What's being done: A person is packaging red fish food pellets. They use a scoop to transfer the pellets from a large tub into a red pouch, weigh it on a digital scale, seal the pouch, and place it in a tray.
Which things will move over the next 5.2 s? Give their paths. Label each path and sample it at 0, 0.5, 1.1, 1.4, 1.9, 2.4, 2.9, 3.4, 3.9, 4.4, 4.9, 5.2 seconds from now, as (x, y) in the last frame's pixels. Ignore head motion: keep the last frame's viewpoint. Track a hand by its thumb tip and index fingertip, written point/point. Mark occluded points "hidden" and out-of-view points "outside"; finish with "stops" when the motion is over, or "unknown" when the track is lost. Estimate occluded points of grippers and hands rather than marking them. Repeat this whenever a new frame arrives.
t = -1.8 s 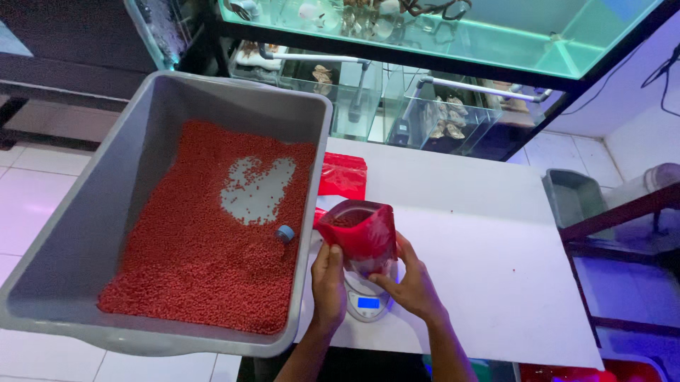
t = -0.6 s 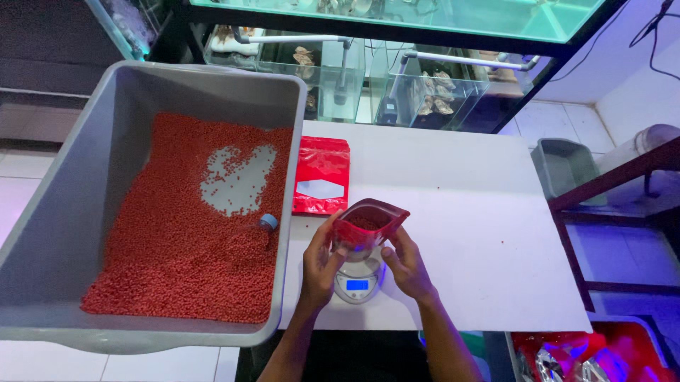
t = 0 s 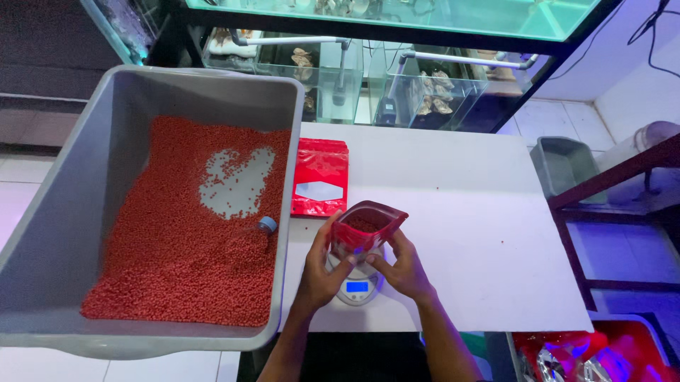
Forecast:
red stand-up pouch: (364, 231) (388, 233) (461, 267) (469, 277) (466, 286) (469, 289) (470, 292) (471, 291) (467, 290) stops
left hand: (355, 261)/(340, 216) (379, 258)/(371, 224) (450, 282)/(450, 258) (458, 290)/(459, 256) (459, 288)/(461, 267) (465, 288)/(468, 282) (455, 283)/(459, 278) (451, 274)/(456, 264) (445, 272)/(448, 267) (463, 280)/(467, 277) (447, 273)/(449, 268) (442, 272)/(451, 256)
right hand: (362, 256)/(369, 222) (379, 257)/(389, 229) (440, 284)/(455, 263) (452, 290)/(471, 270) (457, 287)/(471, 276) (463, 285)/(470, 284) (474, 288)/(483, 293) (481, 293)/(493, 283) (481, 289)/(491, 289) (458, 282)/(465, 280) (475, 288)/(481, 285) (476, 290)/(487, 276)

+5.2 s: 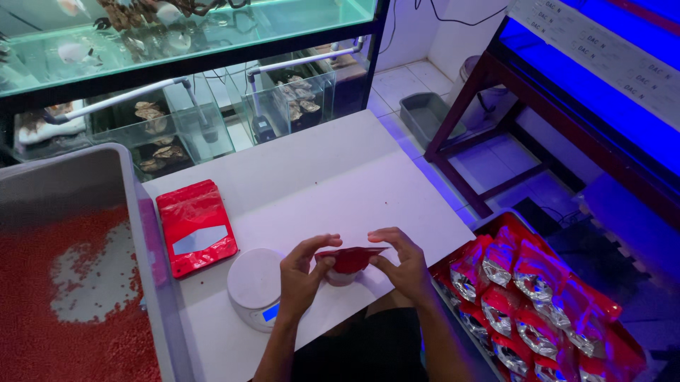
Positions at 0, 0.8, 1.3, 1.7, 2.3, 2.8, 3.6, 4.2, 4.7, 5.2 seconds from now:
red stand-up pouch: (347, 262) (397, 256) (509, 293) (603, 334) (639, 341) (616, 342) (599, 323) (599, 323) hidden hidden
left hand: (333, 257)/(332, 239) (401, 273)/(391, 232) (499, 311)/(507, 258) (566, 351)/(574, 280) (611, 356)/(629, 336) (603, 357)/(605, 335) (558, 312)/(575, 274) (375, 234)/(370, 197) (257, 245)/(258, 238) (217, 279)/(222, 279)
right hand: (369, 256)/(370, 240) (392, 275)/(404, 253) (490, 312)/(510, 298) (568, 348)/(609, 343) (630, 362)/(648, 366) (605, 358)/(614, 353) (578, 322)/(569, 278) (420, 252)/(397, 205) (288, 226)/(269, 206) (207, 268)/(184, 246)

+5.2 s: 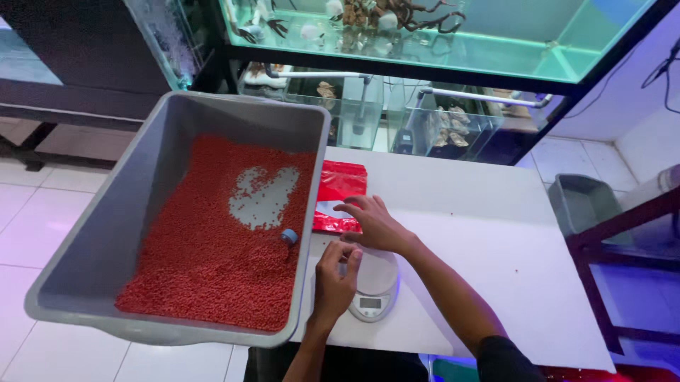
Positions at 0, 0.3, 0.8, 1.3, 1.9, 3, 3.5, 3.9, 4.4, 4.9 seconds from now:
red stand-up pouch: (339, 195) (341, 193) (343, 202) (391, 248) (379, 216) (371, 222) (376, 237) (372, 224) (407, 232) (403, 237)
left hand: (356, 252)/(358, 254) (342, 258)/(345, 261) (342, 250)/(324, 227) (355, 238)/(346, 216) (356, 231)/(346, 218) (388, 261)/(382, 230) (382, 267)/(371, 229) (401, 266)/(412, 238) (379, 233)/(357, 202) (372, 216)/(362, 205)
right hand: (340, 237)/(333, 210) (339, 238)/(330, 208) (369, 207)/(364, 211) (427, 230)/(414, 248) (367, 263)/(380, 219) (393, 259)/(394, 261) (418, 262)/(412, 275) (422, 282)/(408, 266) (450, 289)/(436, 253) (454, 292)/(439, 252)

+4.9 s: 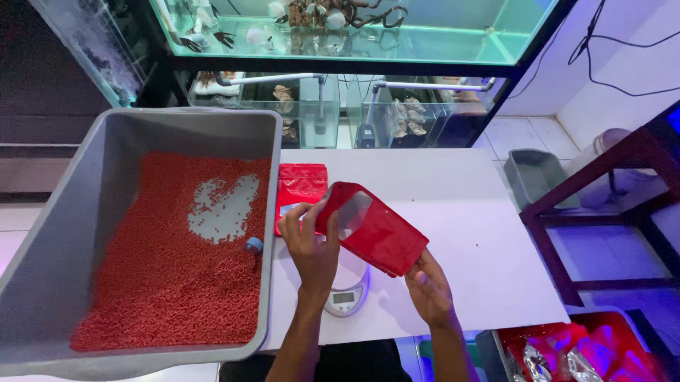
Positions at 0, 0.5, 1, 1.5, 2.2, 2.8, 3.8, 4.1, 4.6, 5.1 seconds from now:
red stand-up pouch: (370, 228) (383, 232) (381, 236) (384, 231) (384, 233) (372, 208) (209, 244) (174, 246) (135, 254) (161, 249)
clear bottle scoop with blue cap: (248, 258) (248, 258) (248, 258) (248, 258) (248, 258) (248, 258) (248, 258) (248, 258) (235, 247) (222, 214)
left hand: (333, 211)/(321, 201) (327, 217)/(331, 221) (328, 223)/(329, 224) (324, 223)/(329, 219) (327, 221)/(331, 222) (370, 255)/(352, 208) (235, 276)/(181, 222) (210, 278)/(149, 227) (173, 275)/(101, 237) (193, 270)/(119, 241)
right hand: (417, 272)/(402, 236) (420, 250)/(408, 248) (403, 283)/(404, 266) (422, 253)/(411, 247) (419, 273)/(409, 265) (401, 244)/(402, 240) (243, 243)/(237, 228) (244, 242)/(233, 232) (266, 260)/(252, 244) (240, 221)/(235, 200)

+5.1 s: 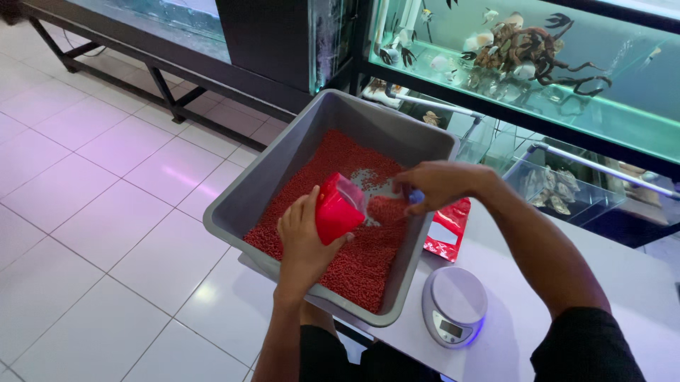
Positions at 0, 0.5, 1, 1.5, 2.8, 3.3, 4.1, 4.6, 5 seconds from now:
red stand-up pouch: (339, 209) (353, 220) (345, 213) (339, 210) (339, 211) (334, 209) (343, 214) stops
clear bottle scoop with blue cap: (395, 204) (385, 184) (385, 169) (363, 257) (370, 162) (360, 252) (388, 168) (376, 158) (373, 245)
left hand: (352, 236)/(316, 189) (366, 255)/(337, 197) (358, 241)/(322, 194) (355, 236)/(316, 192) (358, 237)/(318, 194) (352, 233)/(311, 189) (358, 241)/(324, 195) stops
right hand: (407, 216)/(404, 196) (405, 200)/(391, 170) (400, 185)/(387, 159) (380, 275)/(374, 263) (387, 177)/(370, 149) (373, 266)/(371, 253) (403, 182)/(392, 152) (396, 167)/(370, 149) (388, 270)/(370, 258)

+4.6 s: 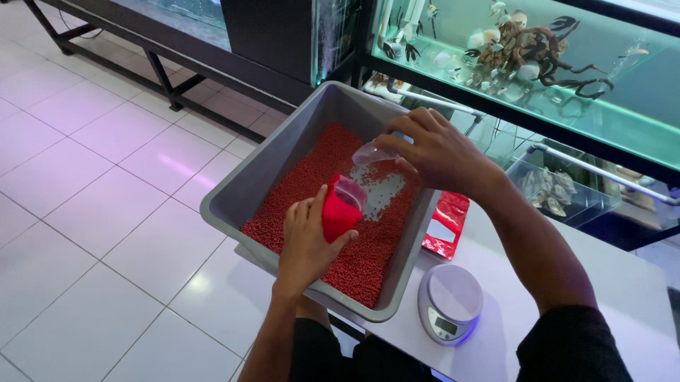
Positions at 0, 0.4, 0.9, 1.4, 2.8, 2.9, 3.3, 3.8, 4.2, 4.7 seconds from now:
clear bottle scoop with blue cap: (379, 152) (372, 240) (365, 254) (388, 185) (368, 233) (375, 222) (390, 160) (368, 145) (357, 231) (369, 216)
right hand: (399, 162)/(374, 143) (387, 266)/(368, 253) (365, 272)/(364, 264) (393, 172)/(382, 172) (369, 238)/(370, 241) (377, 222)/(374, 220) (396, 147)/(392, 144) (378, 159)/(373, 132) (355, 232)/(345, 224) (369, 213)/(368, 218)

